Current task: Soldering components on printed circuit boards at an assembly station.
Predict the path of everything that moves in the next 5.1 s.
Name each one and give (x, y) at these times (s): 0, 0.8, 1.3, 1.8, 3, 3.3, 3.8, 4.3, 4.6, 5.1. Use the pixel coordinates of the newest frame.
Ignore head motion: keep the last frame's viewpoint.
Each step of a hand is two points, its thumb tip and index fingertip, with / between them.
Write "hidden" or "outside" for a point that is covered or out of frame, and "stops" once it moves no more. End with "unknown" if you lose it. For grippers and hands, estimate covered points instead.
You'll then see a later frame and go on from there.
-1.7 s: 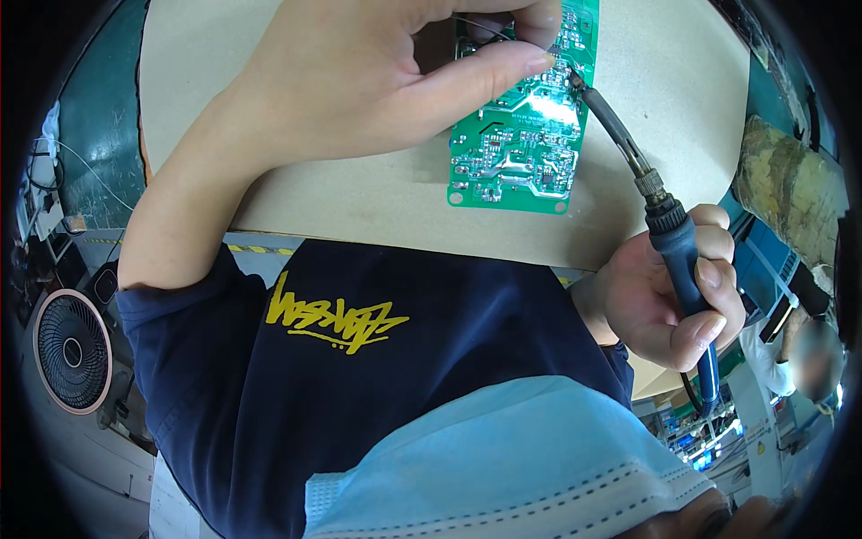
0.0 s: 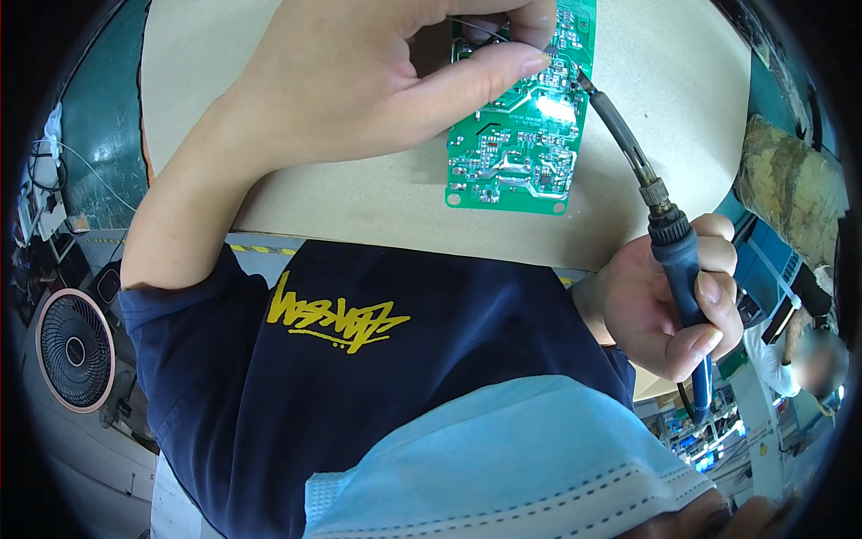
blue-handled soldering iron: (669, 234) (646, 234) (647, 235) (685, 231) (649, 244) (639, 241) (678, 254) (646, 249) (646, 250) (707, 235)
thin solder wire: (485, 30) (484, 30) (482, 24) (481, 24) (484, 26) (491, 31) (495, 36) (507, 44) (502, 36) (103, 199)
left hand: (510, 60)/(509, 45) (506, 55)/(509, 42) (508, 50)/(511, 37) (509, 47)/(511, 34) (514, 58)/(510, 41) (520, 53)/(511, 39) (521, 60)/(513, 46) (523, 61)/(522, 55) (528, 59)/(522, 51) (521, 41)/(530, 33)
right hand: (700, 353)/(707, 285) (666, 362)/(675, 288) (666, 366)/(675, 291) (691, 367)/(708, 302) (653, 392)/(672, 316) (657, 398)/(661, 311) (675, 396)/(705, 334) (661, 396)/(665, 316) (647, 388)/(665, 325) (696, 400)/(741, 320)

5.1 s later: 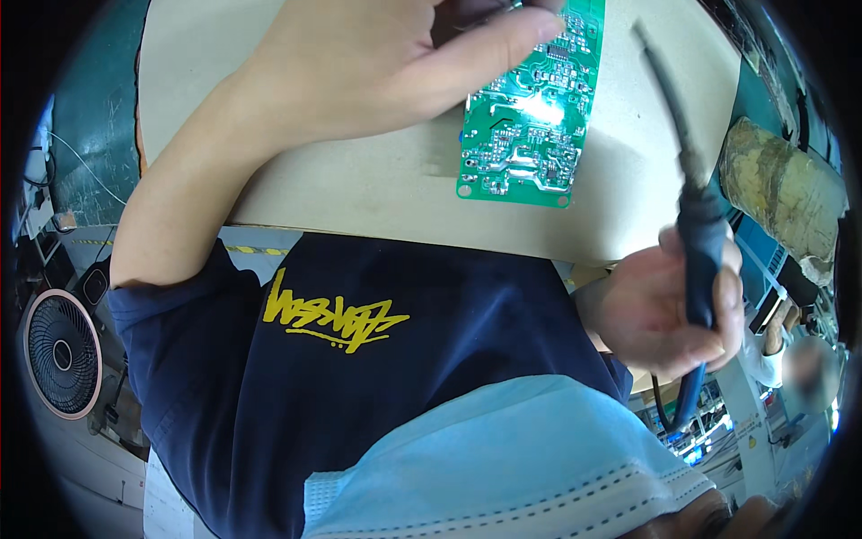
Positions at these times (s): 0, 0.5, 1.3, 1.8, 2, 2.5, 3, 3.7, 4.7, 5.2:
blue-handled soldering iron: (699, 216) (652, 148) (745, 205) (741, 185) (712, 170) (757, 331) (768, 247) (711, 116) (710, 119) (736, 148)
thin solder wire: (89, 168) (59, 198) hidden hidden hidden hidden hidden hidden hidden hidden
green circuit board: (535, 92) (508, 71) hidden hidden hidden hidden hidden hidden hidden hidden
left hand: (519, 25)/(529, 16) outside unknown
right hand: (696, 380)/(737, 296) (585, 267)/(641, 169) (714, 277)/(743, 205) (714, 265)/(736, 208) (704, 265)/(715, 198) (729, 339)/(756, 319) (702, 296)/(756, 281) (686, 197)/(710, 139) (687, 206)/(711, 149) (702, 236)/(732, 173)

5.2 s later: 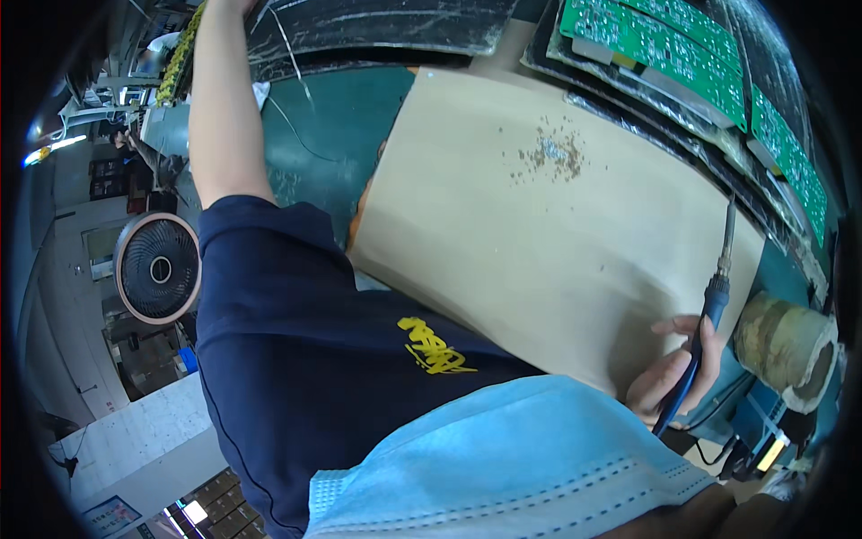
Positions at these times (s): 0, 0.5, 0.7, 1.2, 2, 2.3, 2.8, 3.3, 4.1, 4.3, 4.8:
blue-handled soldering iron: (715, 296) (716, 324) (681, 307) (655, 302) (716, 296) (672, 236) (611, 229) (607, 235) (598, 232) (600, 233) (611, 243)
thin solder wire: (298, 74) (323, 219) (334, 231) (342, 219) (313, 168) (318, 154) (533, 156) (538, 166) (539, 164) (539, 162) (555, 161)
green circuit board: (349, 31) (543, 237) (606, 299) (613, 309) (600, 310) stops
left hand: outside (505, 164)/(565, 161) (581, 230)/(615, 247) (587, 287)/(577, 287) (559, 125)/(542, 119) (553, 127)/(544, 124) (516, 142)/(504, 140) (529, 151)/(519, 152) (531, 149)/(522, 148) (523, 149)/(513, 148) (528, 151)/(515, 145)
right hand: (681, 361)/(711, 315) (607, 379)/(690, 327) (557, 384)/(648, 317) (562, 366)/(620, 321) (737, 374)/(742, 298) (707, 302)/(701, 245) (624, 273)/(636, 230) (622, 280)/(630, 240) (607, 278)/(618, 242) (608, 281)/(622, 243) (630, 293)/(638, 250)

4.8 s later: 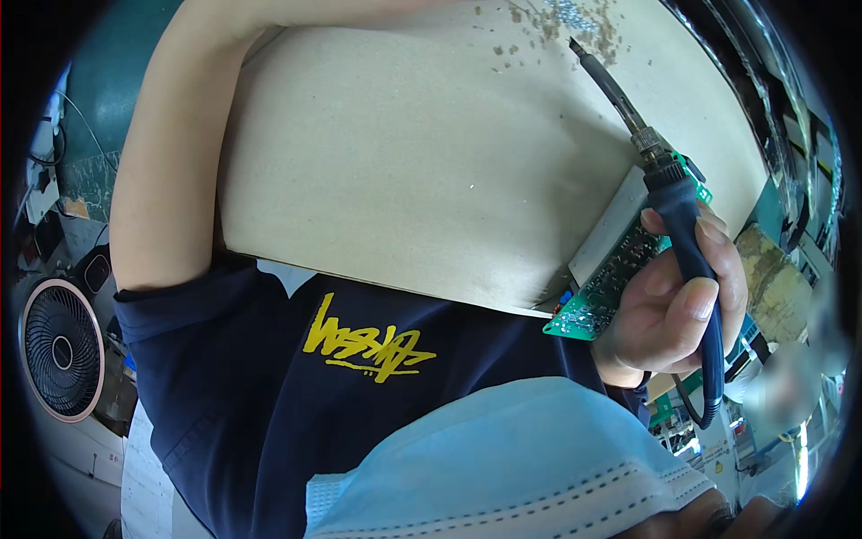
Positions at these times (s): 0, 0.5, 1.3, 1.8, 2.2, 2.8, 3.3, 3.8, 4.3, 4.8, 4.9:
blue-handled soldering iron: (669, 189) (703, 322) (687, 329) stops
thin solder wire: (555, 13) (586, 283) (693, 213) (673, 201) (664, 196) (663, 194) (660, 190) (657, 186) (656, 188) (661, 197) (663, 200)
green circuit board: (620, 269) (620, 269) (666, 274) (661, 261) (655, 255) (655, 255) (653, 251) (651, 248) (651, 248) (656, 255) (657, 257)
left hand: outside (573, 290)/(599, 281) (681, 236)/(693, 230) (668, 220)/(677, 215) (656, 213)/(664, 212) (654, 214)/(663, 214) unknown
right hand: (704, 298)/(709, 214) (713, 393)/(724, 348) (690, 396)/(699, 358) (691, 390)/(698, 354) (691, 389)/(699, 354) stops

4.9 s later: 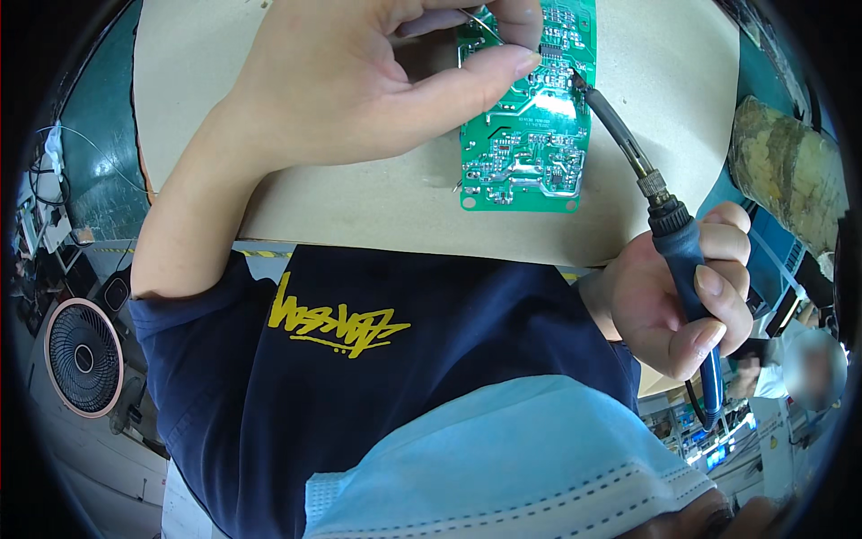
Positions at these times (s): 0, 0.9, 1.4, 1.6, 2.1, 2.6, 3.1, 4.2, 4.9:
right hand: (708, 340)/(709, 269) (702, 351)/(707, 288) (677, 354)/(683, 290) (677, 354)/(680, 288) (678, 352)/(682, 283) unknown

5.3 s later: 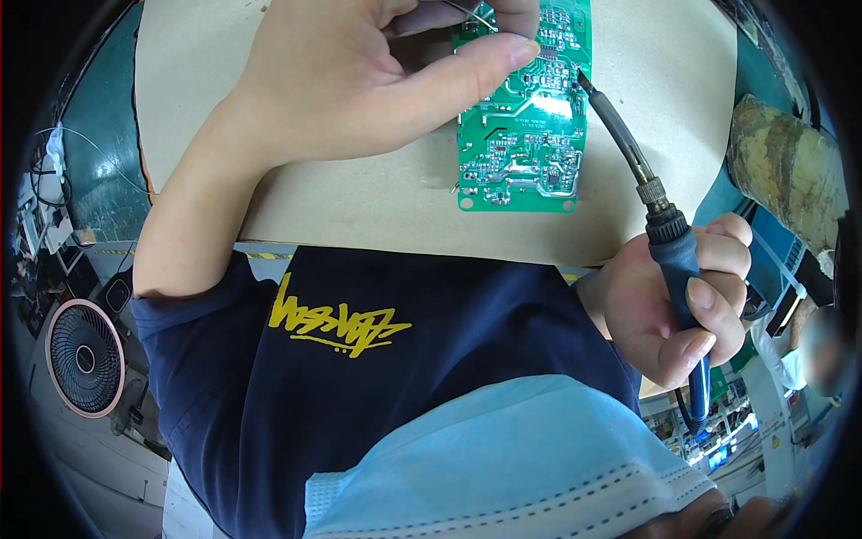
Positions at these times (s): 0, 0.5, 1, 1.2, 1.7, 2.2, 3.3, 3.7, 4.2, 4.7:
blue-handled soldering iron: (668, 233) (732, 187) (705, 137) (739, 145) (746, 174) (742, 149) (714, 111) (706, 103) (708, 96) (690, 81)
thin solder wire: (475, 16) (99, 163) (82, 197) (86, 199) hidden hidden (83, 153) (115, 135) stops
green circuit board: (524, 102) (530, 91) (493, 47) (461, 26) hidden hidden hidden hidden hidden hidden
left hand: (498, 50)/(494, 40) outside (433, 55)/(369, 31) (422, 81)/(352, 14) unknown
right hand: (692, 356)/(696, 292) (726, 345)/(758, 249) (625, 250)/(679, 134) (696, 277)/(744, 166) (703, 299)/(747, 200) (712, 281)/(744, 184) (710, 195)/(723, 125) (698, 175)/(715, 109) (699, 148)/(712, 91) (677, 133)/(685, 69)

